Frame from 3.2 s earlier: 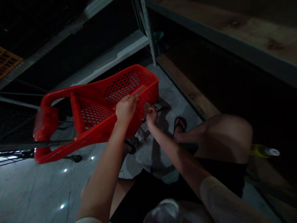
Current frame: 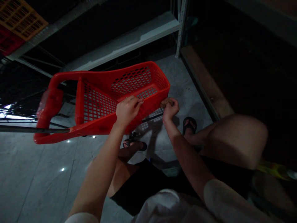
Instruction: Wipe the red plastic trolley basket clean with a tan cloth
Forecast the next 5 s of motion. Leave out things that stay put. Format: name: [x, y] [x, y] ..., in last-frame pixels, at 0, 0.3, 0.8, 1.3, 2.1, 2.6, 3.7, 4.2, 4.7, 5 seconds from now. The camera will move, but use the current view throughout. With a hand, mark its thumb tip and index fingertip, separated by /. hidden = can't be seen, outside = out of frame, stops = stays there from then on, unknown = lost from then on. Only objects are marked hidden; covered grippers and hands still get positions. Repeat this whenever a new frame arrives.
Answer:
red plastic shopping trolley: [109, 100] [109, 101] [109, 103] [111, 101] [115, 103] [93, 113] [122, 100] [133, 95] [135, 93] [136, 91]
tan cloth: hidden [145, 114] [159, 107] [143, 118] [142, 96] [118, 134] [100, 115] [103, 111] [73, 115] [116, 110]
left hand: [141, 101]/[142, 102] [144, 97]/[144, 97] [146, 99]/[147, 98] [143, 99]/[147, 96] [126, 108]/[126, 101] [123, 146]/[128, 135] [121, 113]/[130, 103] [127, 98]/[134, 85] [88, 110]/[90, 100] [137, 101]/[140, 87]

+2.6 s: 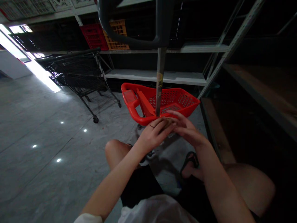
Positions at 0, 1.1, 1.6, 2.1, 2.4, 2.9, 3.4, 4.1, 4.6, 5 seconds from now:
red plastic shopping trolley: [160, 104] [170, 107] [175, 107] [173, 107] [174, 106] [173, 106] [173, 105] [172, 105] [172, 106] [176, 105]
tan cloth: [167, 121] [158, 107] [158, 107] [141, 100] [166, 109] [152, 99] [165, 103] [180, 104] [149, 104] [176, 112]
left hand: [165, 130]/[175, 124] [171, 112]/[179, 109] [177, 106]/[183, 102] [150, 102]/[152, 98] [182, 110]/[187, 104] [156, 105]/[157, 98] [173, 95]/[176, 96] [193, 113]/[202, 106] [157, 110]/[164, 101] [185, 122]/[197, 119]
right hand: [169, 126]/[166, 113] [184, 114]/[181, 120] [193, 109]/[190, 115] [196, 106]/[193, 112] [197, 105]/[194, 112] [194, 105]/[191, 111] [198, 105]/[196, 110] [207, 102]/[198, 107] [198, 106]/[194, 109] [199, 103]/[193, 101]

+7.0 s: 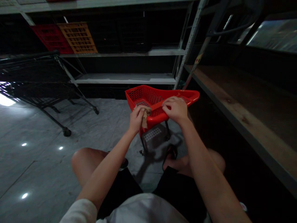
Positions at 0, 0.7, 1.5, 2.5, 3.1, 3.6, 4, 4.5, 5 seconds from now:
red plastic shopping trolley: [155, 107] [153, 105] [148, 106] [149, 105] [148, 104] [149, 103] [149, 104] [149, 103] [150, 102]
tan cloth: [145, 116] [148, 112] [135, 111] [145, 116] [151, 124] [156, 121] [149, 137] [148, 137] [151, 134]
left hand: [144, 108]/[149, 111] [145, 105]/[148, 107] [136, 108]/[139, 106] [144, 123]/[146, 120] [149, 123]/[149, 119] [153, 124]/[154, 122] [148, 135]/[151, 136] [145, 137]/[148, 136] [147, 130]/[149, 130]
right hand: [163, 105]/[161, 108] [164, 108]/[165, 115] [173, 103]/[171, 114] [183, 105]/[171, 115] [183, 102]/[172, 113] [186, 102]/[173, 112] [184, 102]/[172, 112] [185, 102]/[172, 112] [181, 102]/[172, 113]

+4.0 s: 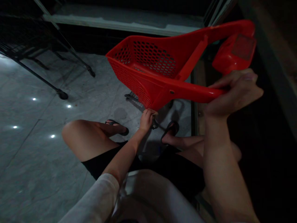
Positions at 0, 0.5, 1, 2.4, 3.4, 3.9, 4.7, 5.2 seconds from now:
red plastic shopping trolley: [167, 68] [167, 65] [171, 63] hidden [182, 79] [169, 84] [157, 84] [155, 83]
tan cloth: [154, 114] [152, 114] [157, 111] [200, 64] [187, 72] [173, 80] [127, 100] [151, 98]
left hand: [152, 112]/[156, 112] [148, 112]/[152, 112] [153, 106]/[156, 107] [201, 53]/[204, 57] unknown
right hand: [261, 70]/[208, 88] [261, 72]/[207, 88] [249, 70]/[207, 90] unknown

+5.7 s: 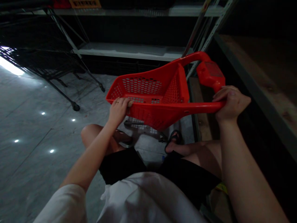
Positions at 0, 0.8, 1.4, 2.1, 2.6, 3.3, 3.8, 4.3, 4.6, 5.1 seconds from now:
red plastic shopping trolley: [162, 93] [162, 91] [167, 91] [166, 90] [165, 91] [164, 88] [166, 86] [168, 86] stops
tan cloth: [129, 102] [160, 108] [147, 106] [152, 113] [144, 113] [134, 103] [141, 109] [161, 115] [137, 111] [166, 116]
left hand: [129, 104]/[131, 102] [163, 115]/[170, 107] [149, 115]/[152, 113] [149, 113]/[149, 111] [141, 109]/[140, 108] [140, 106]/[141, 102] [134, 103]/[136, 100] [160, 118]/[163, 116] [129, 101]/[129, 102] [164, 118]/[167, 116]
right hand: [231, 92]/[214, 103] [229, 94]/[211, 105] [227, 94]/[209, 105] [227, 94]/[209, 105] [226, 94]/[208, 106] [217, 91]/[215, 99] [168, 96]/[170, 100] stops

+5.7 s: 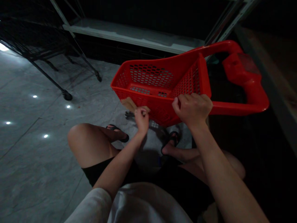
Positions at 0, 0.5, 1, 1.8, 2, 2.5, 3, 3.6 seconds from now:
red plastic shopping trolley: [179, 85] [180, 85] [181, 84] [183, 83] [183, 82] [184, 83] [184, 83] [187, 84]
tan cloth: [132, 106] [140, 115] [143, 122] [154, 123] [160, 122] [124, 105] [144, 117] [155, 99]
left hand: [146, 111]/[146, 111] [131, 109]/[129, 107] [152, 119]/[153, 117] [161, 124]/[162, 122] [155, 120]/[155, 119] [133, 108]/[132, 107] [139, 111]/[136, 107] [140, 92]/[139, 85]

